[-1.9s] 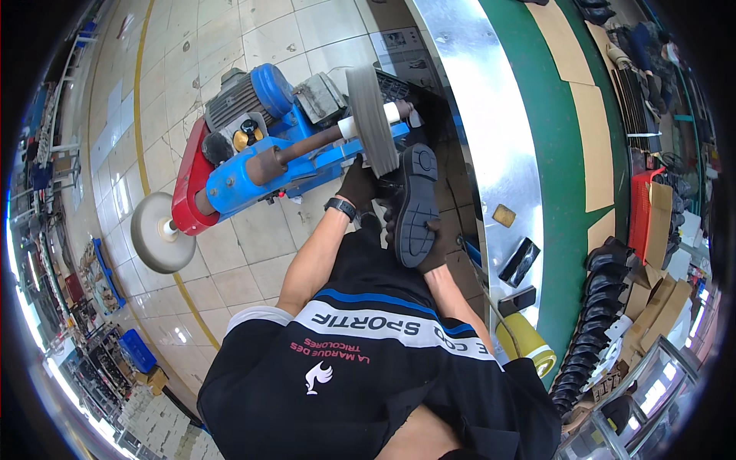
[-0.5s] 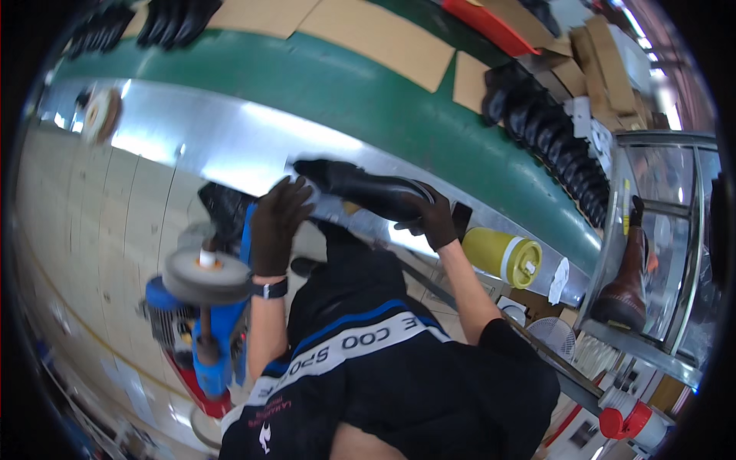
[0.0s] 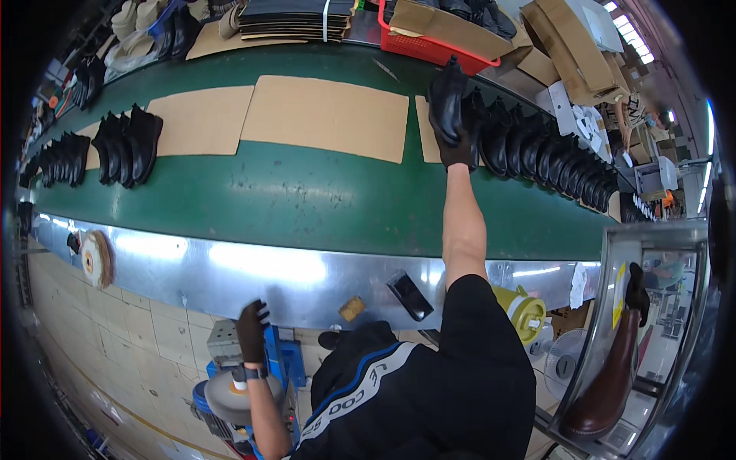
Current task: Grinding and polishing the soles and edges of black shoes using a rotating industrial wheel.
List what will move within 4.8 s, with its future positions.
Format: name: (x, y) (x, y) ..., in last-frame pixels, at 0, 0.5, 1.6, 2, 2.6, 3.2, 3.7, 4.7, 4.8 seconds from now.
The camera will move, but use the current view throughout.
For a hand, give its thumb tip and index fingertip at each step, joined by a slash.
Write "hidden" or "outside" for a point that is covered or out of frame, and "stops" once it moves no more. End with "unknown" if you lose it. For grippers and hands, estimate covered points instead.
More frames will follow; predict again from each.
black ankle boot: (449, 101) (462, 126) stops
black ankle boot: (144, 144) (144, 144) (165, 143) (178, 215) (311, 338) (345, 365) (349, 370) (324, 352) (319, 350)
left hand: (255, 310)/(260, 301) (259, 300)/(243, 294) (284, 286)/(260, 277) (218, 293)/(208, 284) (257, 348)/(256, 331) (318, 370)/(305, 359) (325, 375)/(312, 367) (301, 362)/(289, 359) (300, 353)/(289, 350)
right hand: (442, 133)/(449, 128) (442, 169)/(445, 169) (157, 129)/(161, 122) (166, 194)/(173, 188) (343, 358)/(361, 321) (362, 408)/(352, 400) (360, 394)/(355, 397) (330, 380)/(325, 373) (311, 372)/(311, 374)

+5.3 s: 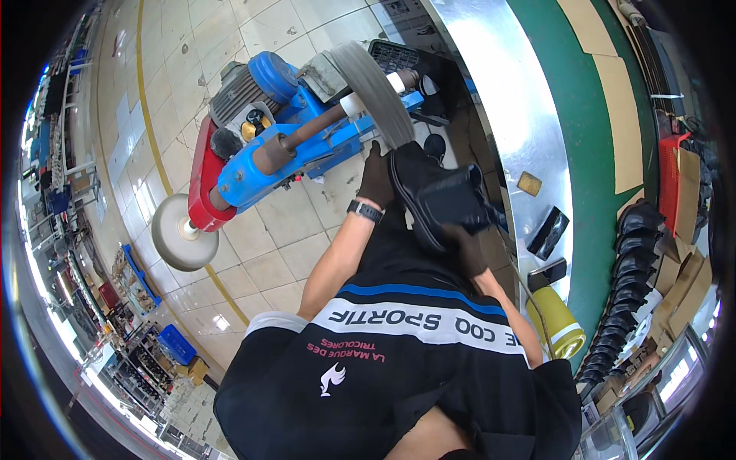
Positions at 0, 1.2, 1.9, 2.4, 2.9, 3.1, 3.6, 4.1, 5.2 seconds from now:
black ankle boot: (437, 198) (434, 178) (425, 156) (414, 160) (394, 165) (386, 166) (408, 163) (434, 157) (413, 187)
left hand: (396, 147)/(415, 146) (392, 140)/(414, 131) (359, 139)/(357, 138) (392, 95)/(380, 94) (343, 118)/(341, 117) (325, 130)/(325, 133) (388, 100)/(384, 100) (491, 133)/(484, 125) (376, 165)/(384, 156)
right hand: (444, 232)/(442, 218) (455, 211)/(450, 185) (453, 153)/(448, 153) (412, 191)/(419, 159) (432, 166)/(417, 169) (424, 154)/(416, 160) (418, 183)/(414, 179) (398, 175)/(399, 154) (409, 186)/(405, 188)

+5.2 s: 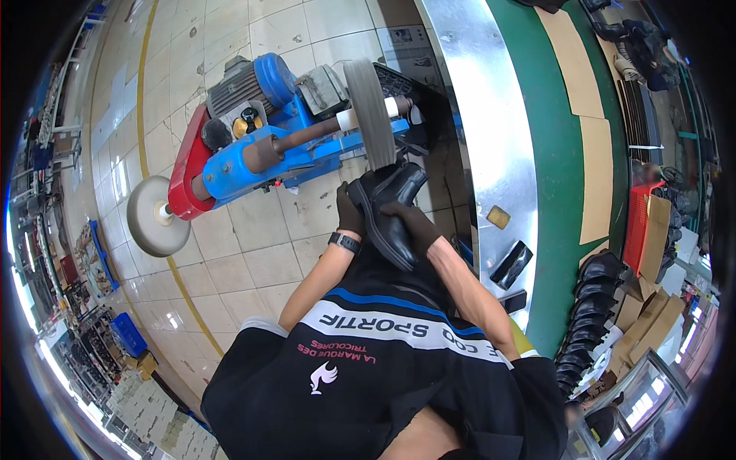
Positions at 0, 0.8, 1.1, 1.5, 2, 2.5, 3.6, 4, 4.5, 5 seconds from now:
black ankle boot: (389, 209) (408, 205) (396, 203) (401, 202) (398, 213) (383, 212) (420, 200) (386, 188) (381, 184) (368, 191)
left hand: (357, 183)/(366, 176) (387, 186)/(387, 174) (370, 175)/(385, 170) (387, 173)/(410, 170) (389, 175)/(402, 167) (358, 157)/(362, 152) (391, 181)/(399, 161) (362, 189)/(365, 178) (355, 203)/(353, 196) (349, 218)/(349, 213)
right hand: (386, 208)/(381, 210) (412, 195)/(393, 200) (404, 190)/(389, 200) (401, 185)/(390, 188) (418, 200)/(389, 206) (378, 234)/(389, 191) (444, 198)/(414, 198) (402, 180)/(384, 177) (405, 176)/(397, 181) (376, 199)/(385, 158)

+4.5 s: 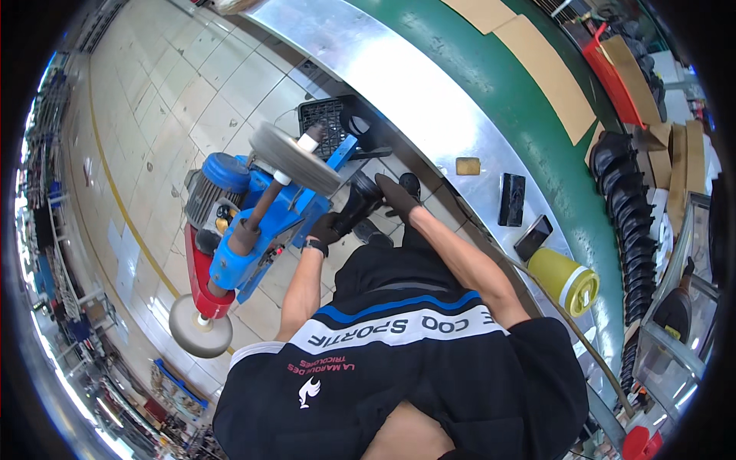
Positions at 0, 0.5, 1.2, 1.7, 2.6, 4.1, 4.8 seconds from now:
black ankle boot: (360, 200) (352, 213) (369, 215) (478, 118) (608, 146) stops
black polishing wax bar: (512, 199) (512, 199) (512, 199) (512, 199) (512, 199) (335, 198) (336, 197)
left hand: (350, 228)/(347, 223) (353, 244)/(351, 239) (361, 247)/(359, 240) (467, 108)/(469, 98) (399, 184)/(403, 182) (358, 196)/(359, 184) (366, 215)/(353, 187)
right hand: (369, 183)/(370, 191) (356, 218)/(346, 178) (362, 208)/(364, 177) (502, 181)/(526, 157) (552, 156)/(553, 162) (348, 207)/(357, 173) (347, 211)/(354, 178)

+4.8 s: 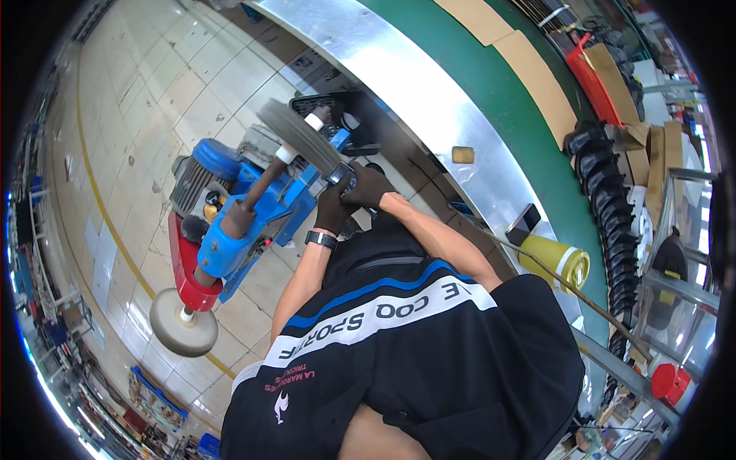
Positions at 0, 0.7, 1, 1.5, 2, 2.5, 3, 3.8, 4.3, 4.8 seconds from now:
black ankle boot: outside outside outside outside outside outside (452, 114) (393, 186) (382, 181) (380, 199)
black polishing wax bar: (342, 177) (476, 159) (516, 192) (512, 191) (509, 190) stops
left hand: (364, 202)/(351, 174) (395, 200)/(403, 190) (374, 196)/(382, 191) (320, 271)/(317, 268) (234, 330)/(234, 332) (358, 75)/(333, 62) (408, 110)/(391, 93) (328, 163)/(347, 148) (321, 169)/(345, 150) (326, 186)/(352, 168)
right hand: (345, 198)/(351, 167) (436, 168)/(449, 161) (482, 183)/(496, 187) (481, 100)/(500, 91) outside outside (486, 125)/(502, 84) (414, 195)/(402, 185) (393, 179)/(382, 185) (418, 223)/(391, 186)

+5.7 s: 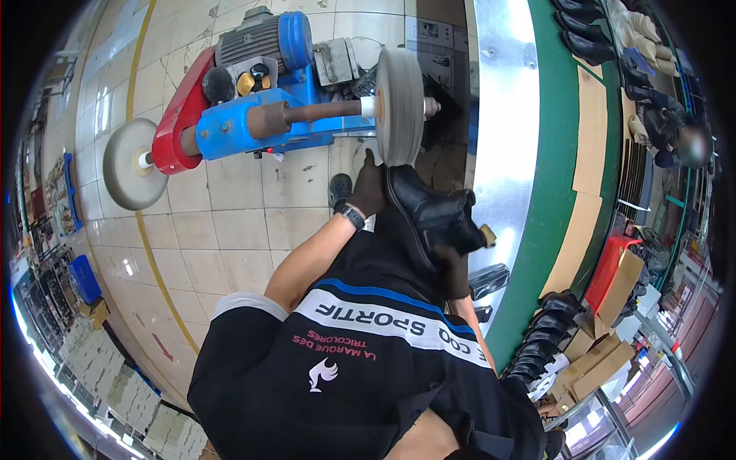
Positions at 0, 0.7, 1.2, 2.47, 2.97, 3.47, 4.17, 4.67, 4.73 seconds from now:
black ankle boot: (432, 216) (390, 181) (403, 188) (391, 181) (389, 193) (389, 206) (410, 199) (413, 178) (414, 190)
left hand: (376, 148)/(406, 154) (368, 130)/(364, 133) (439, 132)/(431, 129) (382, 134)/(393, 139) (352, 165)/(355, 163) (386, 163)/(401, 162) (392, 165)/(394, 146) (390, 164)/(394, 147) (392, 170)/(397, 151)
right hand: (434, 249)/(436, 229) (420, 187)/(405, 188) (412, 195)/(391, 189) (400, 166)/(380, 164) (386, 239)/(402, 183) (407, 232)/(410, 187) (433, 225)/(399, 197) (440, 199)/(401, 176) (445, 213)/(406, 186)

